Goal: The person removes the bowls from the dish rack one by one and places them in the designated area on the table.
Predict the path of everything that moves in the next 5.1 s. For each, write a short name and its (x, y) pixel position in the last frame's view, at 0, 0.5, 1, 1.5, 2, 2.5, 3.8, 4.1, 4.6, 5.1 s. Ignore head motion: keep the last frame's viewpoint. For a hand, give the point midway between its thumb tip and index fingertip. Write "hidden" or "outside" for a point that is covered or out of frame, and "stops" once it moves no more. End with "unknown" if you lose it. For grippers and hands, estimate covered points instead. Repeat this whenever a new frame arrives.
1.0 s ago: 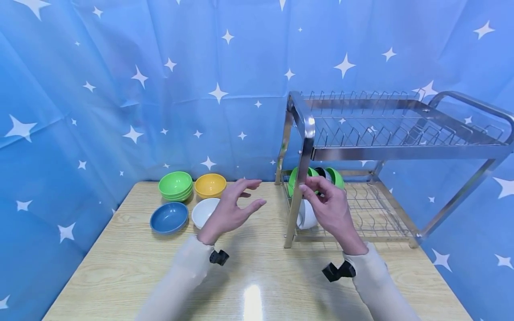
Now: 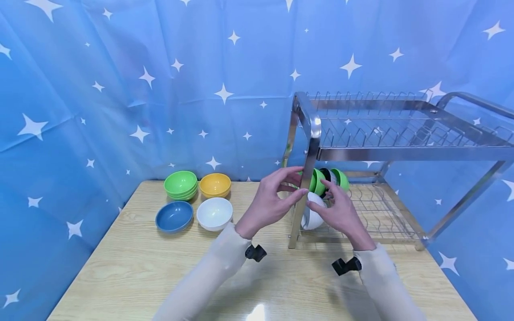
white bowl: (312, 213) (314, 210) (314, 210) (315, 209) (315, 209) (319, 208) (321, 200) (325, 198) (337, 199) (346, 204)
right hand: (321, 190) (320, 206) (322, 209) (321, 208) (322, 207) (327, 206) (342, 197) (347, 196) (364, 196) (371, 196)

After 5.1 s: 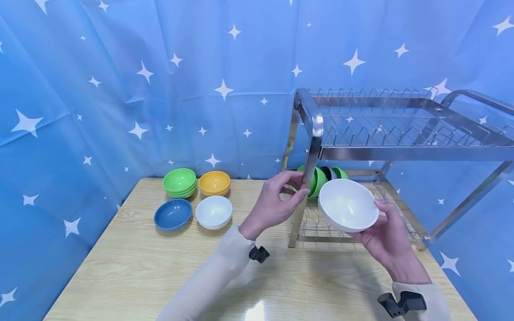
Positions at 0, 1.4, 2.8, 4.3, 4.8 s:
white bowl: (349, 206) (297, 227) (265, 206) (212, 191) (211, 202)
left hand: (314, 184) (291, 253) (267, 230) (224, 207) (224, 218)
right hand: (373, 197) (318, 212) (333, 197) (314, 183) (314, 183)

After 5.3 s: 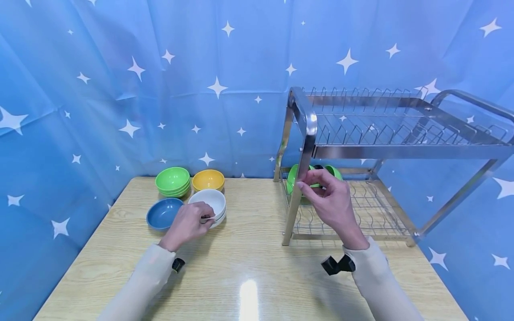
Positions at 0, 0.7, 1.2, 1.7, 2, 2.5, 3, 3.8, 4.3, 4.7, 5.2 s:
left hand: (220, 221) (222, 223) (231, 211) (246, 204) (258, 206) (283, 206) (297, 193) (305, 185) stops
right hand: (307, 181) (307, 182) (308, 182) (308, 182) (308, 183) (308, 183) (311, 185) (341, 169) (352, 171) (347, 176) (347, 179)

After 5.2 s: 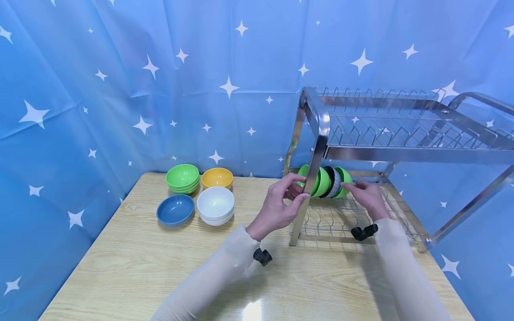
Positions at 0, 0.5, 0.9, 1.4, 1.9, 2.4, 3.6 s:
green bowl: (345, 181) (346, 181) (348, 180) (350, 179) (355, 179) (360, 179) (345, 178)
right hand: (357, 181) (355, 183) (357, 182) (360, 180) (369, 179) (376, 181) (368, 183)

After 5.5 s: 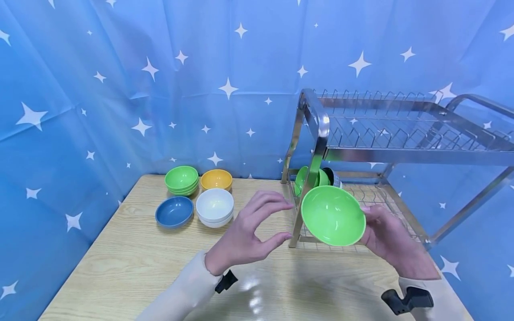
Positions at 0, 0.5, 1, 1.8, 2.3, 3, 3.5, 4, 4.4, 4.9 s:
green bowl: hidden (310, 229) (303, 231) (281, 205) (248, 177) (201, 156) (184, 159) (180, 171) (183, 174) (183, 175)
left hand: (299, 222) (302, 250) (292, 250) (275, 227) (247, 197) (205, 171) (190, 173) (187, 181) (189, 185) (190, 186)

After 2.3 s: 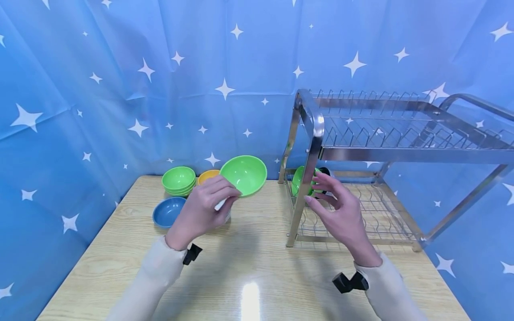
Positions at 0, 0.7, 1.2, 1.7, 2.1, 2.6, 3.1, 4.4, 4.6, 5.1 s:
green bowl: (243, 176) (197, 156) (181, 160) (177, 171) (179, 175) stops
left hand: (244, 197) (202, 171) (187, 173) (184, 182) (187, 186) (188, 187) (194, 173) (263, 178) (272, 181) (297, 179)
right hand: (318, 186) (310, 187) (309, 187) (309, 187) (310, 188) (309, 188) (310, 188) (311, 188) (317, 184) (329, 173)

